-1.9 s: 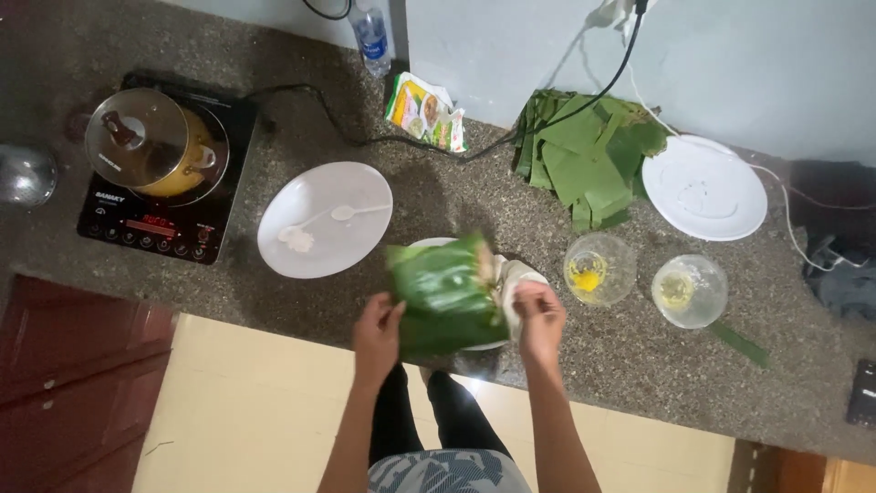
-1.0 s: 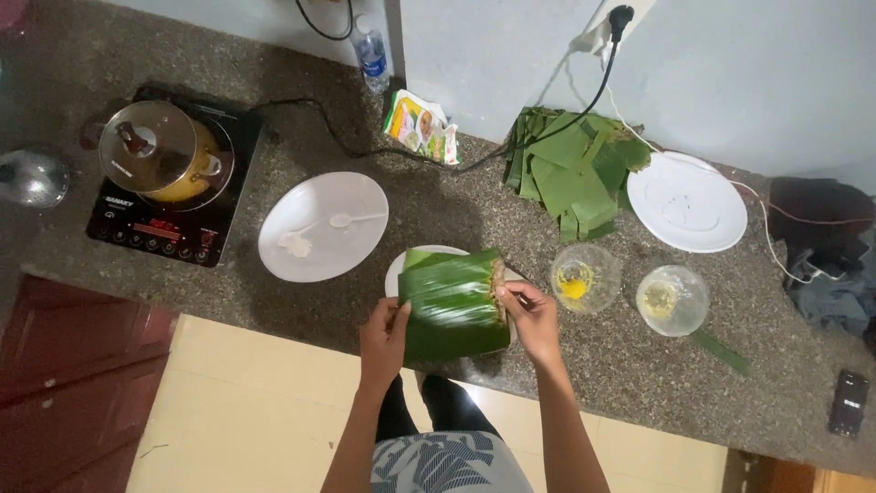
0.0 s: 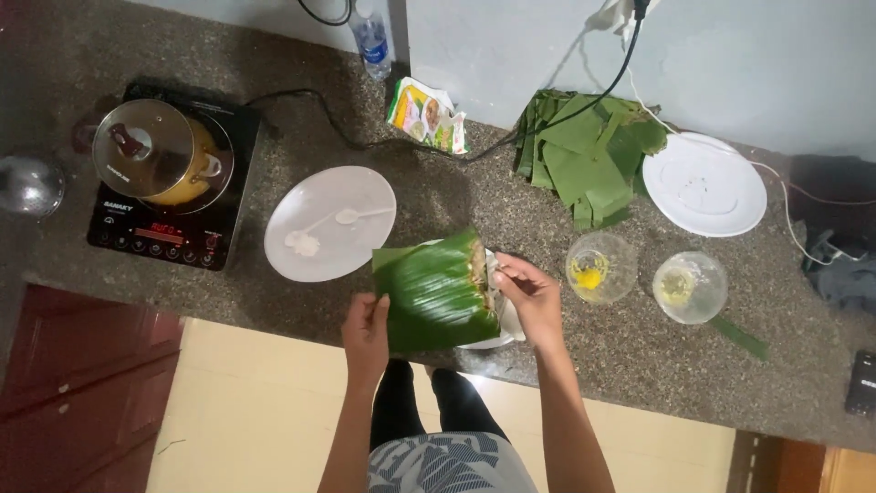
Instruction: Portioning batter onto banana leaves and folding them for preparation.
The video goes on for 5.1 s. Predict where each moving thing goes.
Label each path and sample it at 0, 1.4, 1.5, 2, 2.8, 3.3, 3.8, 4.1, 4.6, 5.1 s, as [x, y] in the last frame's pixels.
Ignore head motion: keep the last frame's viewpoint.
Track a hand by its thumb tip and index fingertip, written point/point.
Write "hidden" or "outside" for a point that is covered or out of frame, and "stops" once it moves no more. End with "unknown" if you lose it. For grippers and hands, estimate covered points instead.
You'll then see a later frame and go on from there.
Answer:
glossy green banana leaf piece: [435, 293] [357, 284] [361, 283] [398, 281] [418, 284] [418, 287] [420, 287] [383, 271] [396, 278] [429, 281]
white wiping cloth: [508, 307] [508, 307] [508, 307] [508, 307] [508, 307] [508, 307] [508, 307] [508, 307] [484, 270] [504, 277]
left hand: [381, 297]/[386, 315] [305, 306]/[310, 315] [310, 302]/[315, 310] [349, 291]/[354, 302] [363, 290]/[375, 291] [363, 291]/[372, 294] [369, 294]/[379, 298] [330, 289]/[337, 293] [358, 289]/[361, 287] [393, 299]/[396, 288]
right hand: [490, 276]/[497, 255] [534, 246]/[535, 247] [511, 246]/[515, 244] [481, 191]/[493, 176] [463, 250]/[471, 230] [455, 253]/[464, 234] [459, 244]/[464, 240] [504, 219]/[509, 217] [527, 284]/[522, 276] [481, 304]/[509, 289]

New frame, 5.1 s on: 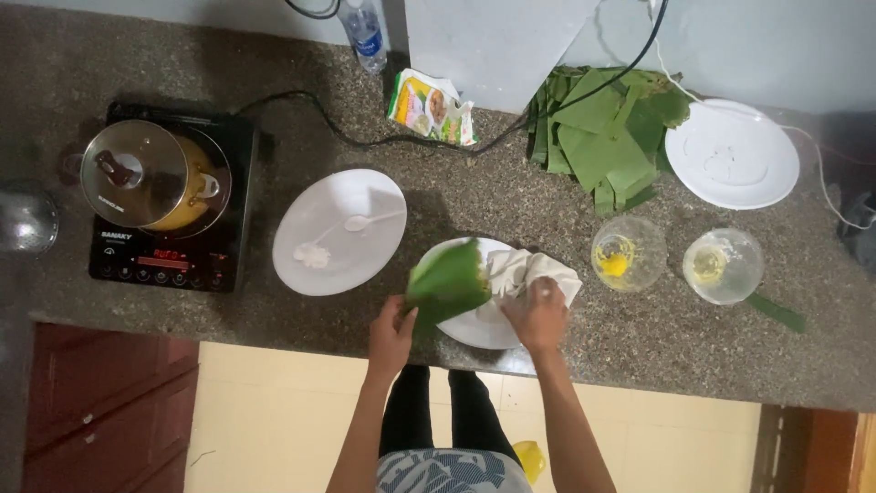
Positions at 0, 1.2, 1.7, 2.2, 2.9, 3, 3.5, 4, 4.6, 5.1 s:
glossy green banana leaf piece: [448, 285] [481, 277] [479, 279] [468, 289] [410, 297] [422, 299] [449, 302] [442, 305] [417, 285] [455, 292]
white wiping cloth: [531, 278] [480, 291] [486, 294] [519, 285] [508, 288] [504, 280] [490, 298] [541, 326] [573, 350] [478, 282]
left hand: [412, 308]/[414, 296] [449, 294]/[447, 268] [445, 286]/[429, 268] [443, 284]/[436, 279] [377, 257]/[374, 260] [392, 255]/[386, 259] [409, 268]/[416, 270] [402, 278]/[408, 288] [368, 265]/[370, 268] [451, 289]/[430, 267]
right hand: [502, 300]/[530, 282] [463, 313]/[471, 300] [483, 320]/[483, 300] [540, 309]/[536, 291] [516, 300]/[537, 289] [481, 289]/[501, 274] [464, 302]/[465, 297] [562, 333]/[560, 333] [601, 359]/[593, 354] [483, 295]/[491, 284]

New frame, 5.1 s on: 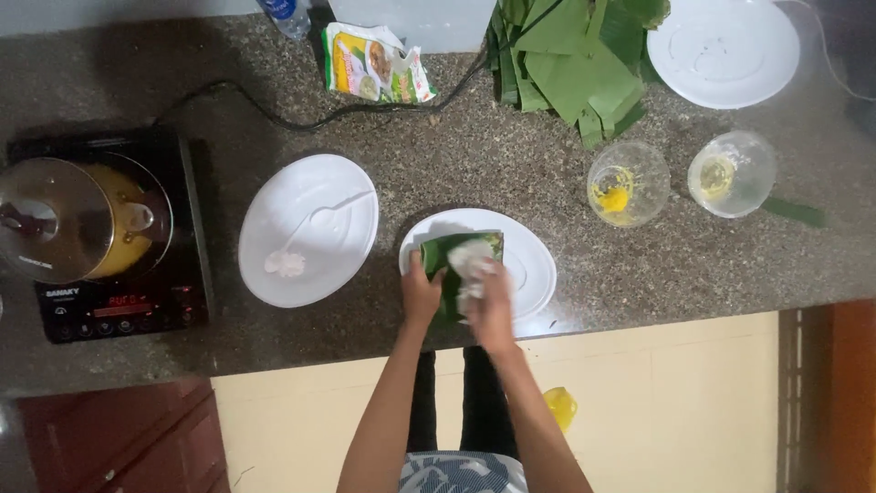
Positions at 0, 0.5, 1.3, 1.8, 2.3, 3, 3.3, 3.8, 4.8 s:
glossy green banana leaf piece: [452, 270] [456, 273] [459, 269] [453, 267] [457, 267] [469, 275] [472, 281] [469, 248] [467, 260]
white wiping cloth: [472, 267] [517, 264] [522, 283] [493, 272] [525, 272] [574, 275] [621, 287] [580, 287] [615, 312]
left hand: [447, 268]/[420, 249] [445, 265]/[420, 255] [444, 268]/[420, 253] [446, 266]/[417, 253] [449, 268]/[418, 256] [448, 267]/[416, 255] [442, 271]/[424, 256] [453, 297]/[472, 287] [458, 295]/[424, 278]
right hand: [483, 271]/[489, 255] [496, 278]/[490, 262] [491, 304]/[486, 284] [470, 301]/[464, 278] [490, 288]/[482, 270] [556, 286]/[543, 272] [642, 309]/[635, 301] [622, 308]/[630, 290] [644, 335]/[640, 314]

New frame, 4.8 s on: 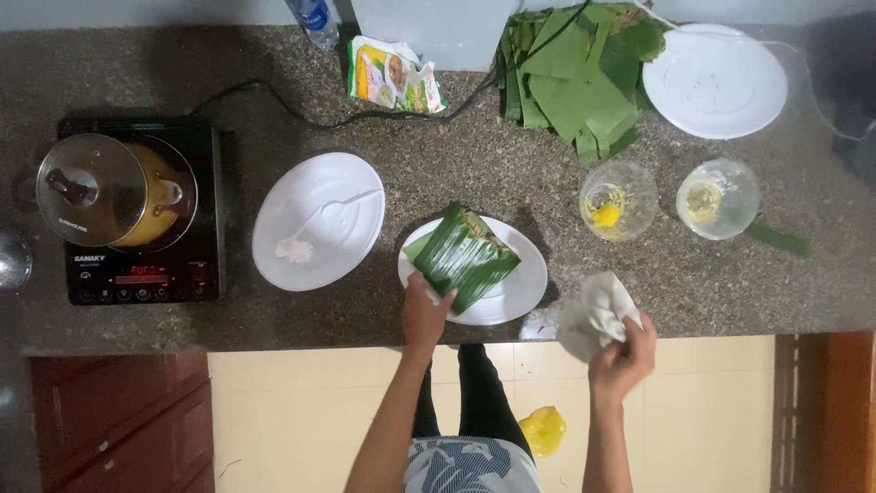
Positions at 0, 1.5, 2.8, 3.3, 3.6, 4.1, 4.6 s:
glossy green banana leaf piece: [463, 257] [436, 280] [442, 269] [445, 274] [462, 275] [481, 308] [498, 289]
white wiping cloth: [598, 315] [563, 281] [500, 260] [593, 309] [602, 325] [602, 317] [571, 343]
left hand: [451, 290]/[422, 272] [479, 303]/[482, 288] [473, 313]/[474, 287] [456, 301]/[460, 296] [458, 306]/[462, 301] [419, 319]/[437, 290] [449, 305]/[447, 286]
right hand: [624, 339]/[621, 317] [584, 293]/[587, 271] [520, 272]/[515, 264] [632, 294]/[617, 297] [639, 321]/[637, 320] [628, 294]/[617, 305] [546, 287]/[547, 273]

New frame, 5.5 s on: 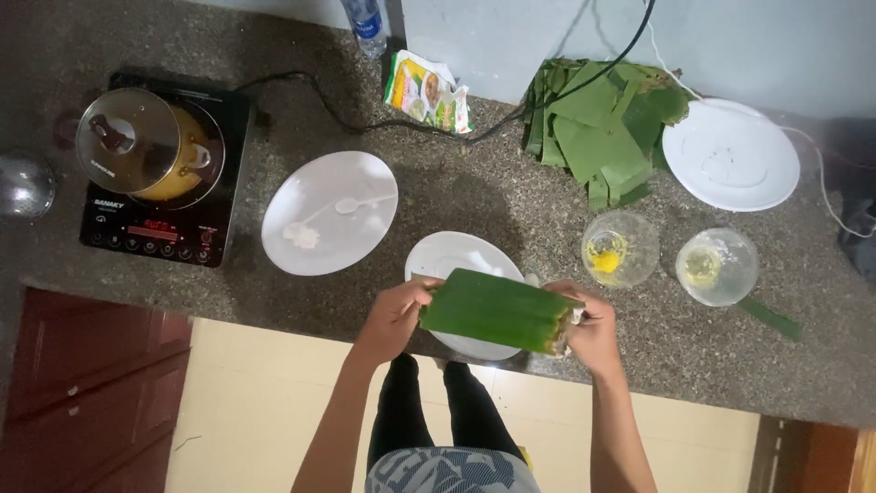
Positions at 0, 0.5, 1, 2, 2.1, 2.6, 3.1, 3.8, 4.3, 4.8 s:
glossy green banana leaf piece: [495, 312] [484, 274] [482, 323] [473, 273] [492, 282] [461, 292] [476, 288] [468, 286] [474, 272] [485, 283]
white wiping cloth: [572, 315] [553, 320] [567, 299] [466, 314] [443, 291] [498, 285] [457, 285] [577, 339] [571, 352] [440, 275]
left hand: [418, 295]/[427, 310] [431, 271]/[429, 251] [423, 280]/[448, 297] [444, 278]/[433, 264] [443, 278]/[434, 268] [448, 287]/[432, 266] [441, 287]/[431, 266] [442, 290]/[435, 274] [433, 292]/[446, 291] [447, 327]/[434, 328]
right hand: [535, 317]/[544, 306] [540, 286]/[539, 274] [567, 299]/[562, 304] [513, 289]/[517, 282] [452, 287]/[453, 272] [508, 299]/[504, 280] [445, 308]/[446, 281] [597, 366]/[611, 339] [605, 365]/[614, 351] [443, 294]/[442, 283]

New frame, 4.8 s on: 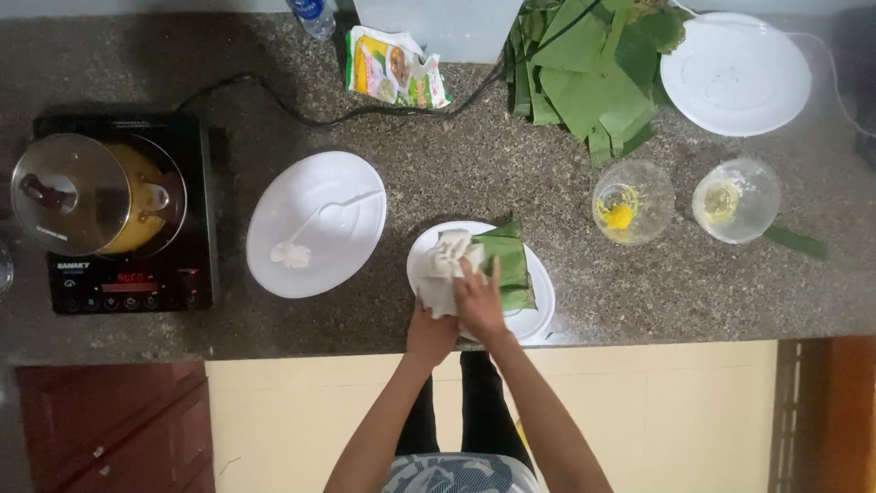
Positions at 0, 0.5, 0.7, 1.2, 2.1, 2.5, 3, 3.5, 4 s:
glossy green banana leaf piece: [495, 268] [484, 274] [484, 275] [479, 270] [487, 273] [488, 274] [489, 269] [466, 266] [456, 268]
white wiping cloth: [448, 271] [559, 274] [569, 291] [519, 258] [576, 256] [607, 301] [595, 271] stops
left hand: [465, 321]/[451, 324] [469, 322]/[469, 290] [469, 326]/[468, 292] [473, 328]/[469, 292] [477, 323]/[470, 290] [468, 281]/[436, 255] [456, 276]/[454, 272] [491, 323]/[494, 315] [470, 302]/[439, 281]
right hand: [454, 289]/[451, 278] [575, 301]/[578, 271] [588, 290]/[595, 291] [516, 275]/[510, 257] [572, 276]/[575, 261] [623, 306]/[622, 288] [628, 368]/[619, 371] unknown

